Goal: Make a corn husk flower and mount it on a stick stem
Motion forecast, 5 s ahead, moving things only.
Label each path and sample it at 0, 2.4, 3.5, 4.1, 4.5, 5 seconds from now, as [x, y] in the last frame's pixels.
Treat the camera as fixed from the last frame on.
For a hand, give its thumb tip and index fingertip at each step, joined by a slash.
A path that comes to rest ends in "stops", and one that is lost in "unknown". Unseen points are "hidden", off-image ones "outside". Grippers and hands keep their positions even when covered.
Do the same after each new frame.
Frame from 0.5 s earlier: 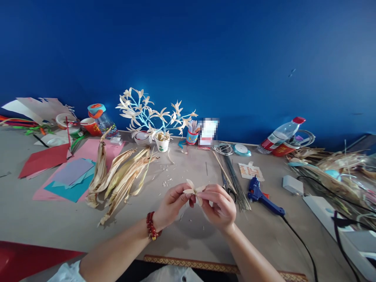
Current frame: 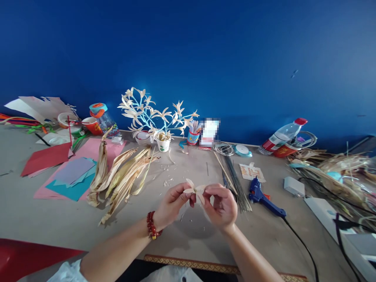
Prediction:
corn husk flower: [194, 190] [188, 179] [183, 174] stops
blue hot glue gun: [263, 198] [290, 192] [208, 207] stops
left hand: [191, 192]/[192, 200] [182, 184]/[184, 193] [178, 179]/[179, 188] stops
right hand: [203, 196]/[205, 193] [270, 195]/[265, 194] [203, 208]/[203, 206] [203, 206]/[205, 207] stops

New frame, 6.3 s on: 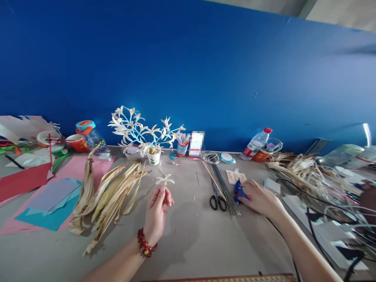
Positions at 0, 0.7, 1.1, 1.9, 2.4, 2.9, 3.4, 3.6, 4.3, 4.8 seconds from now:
corn husk flower: [165, 180] [161, 178] [171, 185] [168, 180] [160, 175] [160, 174] [167, 180] [170, 181] [172, 183] [174, 183]
blue hot glue gun: [241, 192] [246, 199] stops
small corn husk petal: hidden hidden hidden hidden hidden [175, 190] [173, 197] [174, 195] [176, 191] [182, 196]
left hand: [166, 189]/[167, 198] [162, 186]/[163, 194] [170, 193]/[174, 199] [167, 188]/[170, 194] [159, 183]/[164, 189] [159, 183]/[162, 189] [167, 188]/[168, 195] [169, 188]/[170, 195] [171, 190]/[174, 195] [172, 191]/[175, 196]
right hand: [240, 194]/[240, 188] [179, 169]/[180, 170] [194, 195]/[193, 189] [189, 198]/[188, 198] [174, 194]/[175, 192] [174, 191]/[174, 192] [174, 198]/[174, 201] [178, 197]/[173, 202] [182, 192]/[177, 191] [184, 194]/[182, 196]

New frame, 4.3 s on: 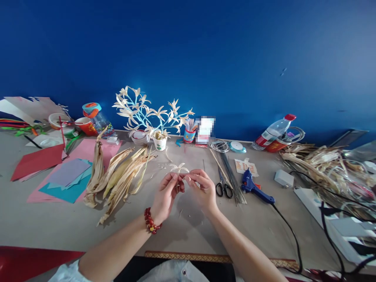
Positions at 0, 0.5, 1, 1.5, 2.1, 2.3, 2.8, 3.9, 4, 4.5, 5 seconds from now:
corn husk flower: [179, 168] [180, 169] [185, 175] [185, 177] [186, 177] [187, 177] [186, 177] [190, 186] stops
small corn husk petal: [182, 177] [188, 182] [189, 183] [189, 184] [190, 182] [190, 182] [190, 181] hidden hidden hidden hidden
left hand: [178, 176]/[180, 181] [178, 177]/[181, 181] [182, 181]/[183, 190] [182, 181]/[184, 191] stops
right hand: [188, 178]/[183, 177] [190, 180]/[189, 182] [194, 181]/[190, 182] [192, 180]/[191, 181] [193, 180]/[191, 181] [193, 179]/[192, 180] [193, 179]/[192, 181] [194, 187]/[197, 178] [194, 187]/[196, 178] [194, 188]/[198, 178] [193, 188]/[197, 173]

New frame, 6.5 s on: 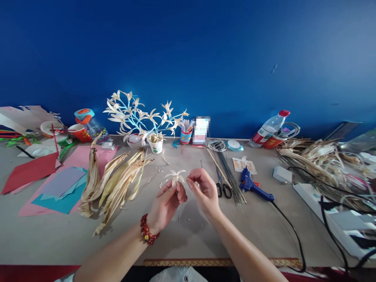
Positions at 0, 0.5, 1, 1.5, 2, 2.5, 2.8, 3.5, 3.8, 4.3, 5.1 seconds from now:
corn husk flower: [177, 177] [187, 186] [197, 200] [189, 186] [191, 189] [197, 200] [188, 182] [196, 201] [196, 202] [181, 180] [174, 179]
left hand: [177, 183]/[178, 192] [183, 189]/[183, 201] [190, 200]/[187, 209] [183, 190]/[182, 199] [183, 190]/[182, 201] [187, 200]/[185, 207] [180, 187]/[181, 195] [187, 198]/[182, 209] [189, 200]/[183, 211] [179, 187]/[176, 197] [174, 187]/[171, 198]
right hand: [189, 180]/[189, 182] [186, 183]/[187, 182] [191, 188]/[193, 189] [195, 196]/[191, 199] [195, 194]/[196, 200] [191, 186]/[194, 189] [195, 197]/[191, 198] [195, 185]/[197, 190] [196, 186]/[200, 188] [189, 191]/[188, 182] [225, 170]/[230, 184]

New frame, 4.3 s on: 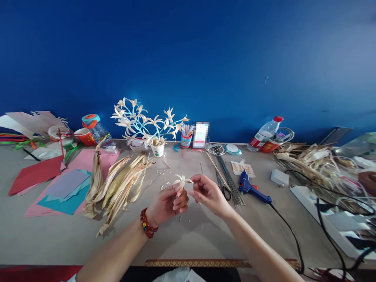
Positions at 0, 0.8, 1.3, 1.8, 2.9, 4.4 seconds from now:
corn husk flower: [182, 181] [176, 179] [178, 177] [178, 178] [175, 172] [178, 180]
left hand: [180, 187]/[178, 196] [176, 187]/[172, 197] [178, 183]/[175, 194] [177, 182]/[177, 193] [175, 179]/[176, 186] [180, 184]/[182, 184]
right hand: [190, 191]/[189, 183] [223, 172]/[228, 185] [256, 193]/[265, 205] [189, 187]/[184, 185] [226, 157]/[223, 155] [179, 191]/[180, 196]

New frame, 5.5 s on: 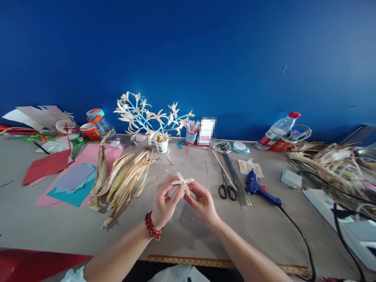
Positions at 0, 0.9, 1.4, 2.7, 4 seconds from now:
corn husk flower: [183, 183] [184, 182] [181, 179] [190, 188] [192, 187]
left hand: [183, 186]/[189, 188] [182, 185]/[185, 181] [181, 182]/[184, 188] [191, 191]/[192, 201] [192, 191]/[192, 200]
right hand: [183, 191]/[183, 197] [183, 192]/[183, 195] [182, 194]/[184, 198] [194, 193]/[192, 192] [196, 191]/[193, 191]

